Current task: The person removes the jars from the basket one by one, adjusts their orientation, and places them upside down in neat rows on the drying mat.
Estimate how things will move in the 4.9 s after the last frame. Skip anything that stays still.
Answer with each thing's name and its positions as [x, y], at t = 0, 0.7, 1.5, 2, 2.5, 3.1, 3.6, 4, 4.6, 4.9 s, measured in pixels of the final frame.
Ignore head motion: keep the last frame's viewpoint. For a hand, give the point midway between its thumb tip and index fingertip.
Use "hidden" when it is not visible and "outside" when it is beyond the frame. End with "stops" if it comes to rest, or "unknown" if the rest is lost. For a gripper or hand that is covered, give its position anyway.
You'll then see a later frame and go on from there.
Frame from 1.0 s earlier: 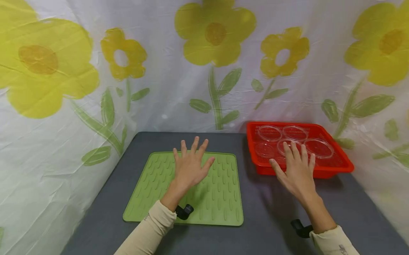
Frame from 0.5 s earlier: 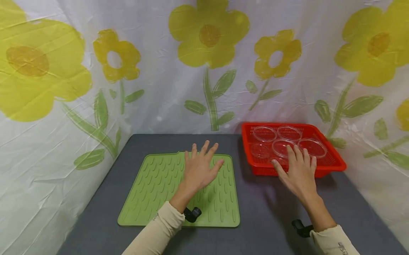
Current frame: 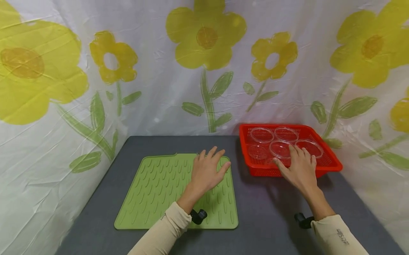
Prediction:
clear plastic jar: [279, 154] [279, 154] [278, 153] [280, 150] [278, 146] [262, 146] [247, 157] [242, 157] [229, 152] [228, 153]
left hand: [223, 157] [232, 160] [235, 160] [237, 159] [238, 157] [239, 153] [240, 153] [236, 153] [216, 145] [215, 147]
right hand: [278, 152] [281, 148] [278, 147] [280, 143] [277, 138] [261, 138] [243, 149] [242, 147] [237, 154] [234, 156]

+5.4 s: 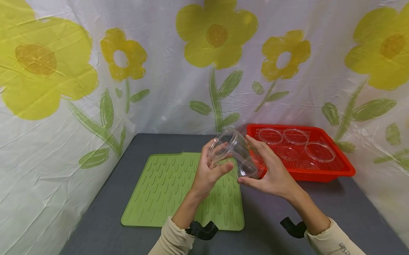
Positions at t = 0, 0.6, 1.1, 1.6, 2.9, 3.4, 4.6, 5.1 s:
clear plastic jar: [235, 154] [234, 162] [230, 169] [229, 170] [229, 172] [231, 173] [220, 171] [213, 171]
left hand: [219, 149] [213, 147] [217, 157] [210, 159] [222, 173] [228, 175] [213, 172] [205, 174]
right hand: [237, 159] [235, 166] [230, 173] [228, 173] [231, 168] [228, 169] [223, 170] [214, 169]

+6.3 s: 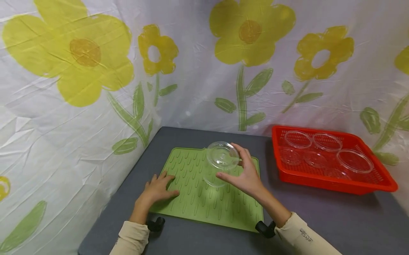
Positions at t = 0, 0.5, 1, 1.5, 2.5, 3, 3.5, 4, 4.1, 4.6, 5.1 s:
clear plastic jar: [220, 163] [202, 154] [189, 153] [182, 152] stops
right hand: [219, 158] [201, 147] [189, 145] [182, 144] [185, 146] [196, 148] [212, 148] [248, 137] [258, 133] [309, 134] [346, 139]

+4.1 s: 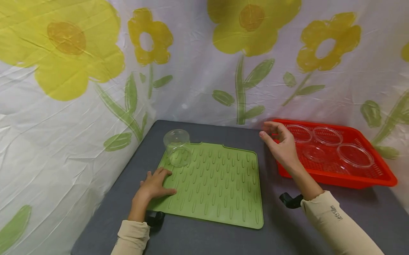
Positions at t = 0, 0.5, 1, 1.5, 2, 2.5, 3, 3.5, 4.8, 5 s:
clear plastic jar: [347, 161] [347, 161] [347, 161] [347, 161] [349, 160] [348, 160] [356, 157] [365, 155] [359, 149] [351, 151]
left hand: [171, 182] [172, 182] [171, 182] [171, 182] [171, 182] [171, 182] [171, 182] [171, 182] [171, 160] [179, 157]
right hand: [258, 129] [311, 129] [347, 134] [356, 155] [353, 155] [355, 155] [365, 151] [372, 147] [359, 139] [347, 140]

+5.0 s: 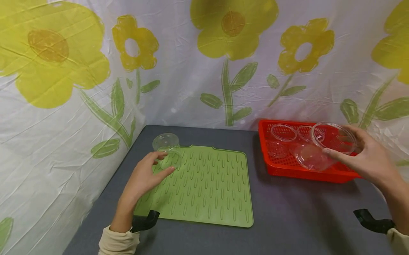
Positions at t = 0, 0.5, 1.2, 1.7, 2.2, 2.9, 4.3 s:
clear plastic jar: [325, 146] [308, 150] [278, 157] [258, 166] [246, 169] [238, 171] [235, 168]
left hand: [168, 161] [194, 157] [225, 160] [239, 165] [239, 167] [230, 168] [221, 162]
right hand: [326, 137] [309, 142] [278, 151] [255, 160] [244, 163] [244, 165] [236, 171]

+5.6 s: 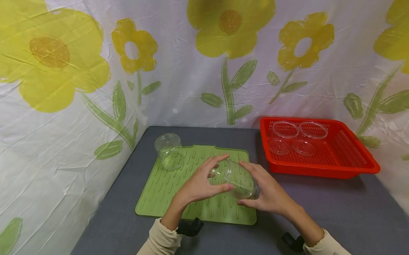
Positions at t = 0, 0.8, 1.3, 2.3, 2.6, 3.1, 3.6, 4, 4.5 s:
clear plastic jar: [233, 178] [231, 179] [233, 178] [233, 179] [229, 179] [229, 180] [230, 179] [229, 178] [225, 172]
left hand: [228, 170] [221, 169] [215, 169] [216, 170] [221, 174] [224, 181] [223, 181] [223, 178] [217, 173]
right hand: [234, 182] [237, 179] [243, 174] [243, 174] [239, 175] [232, 176] [228, 177] [230, 174] [231, 168]

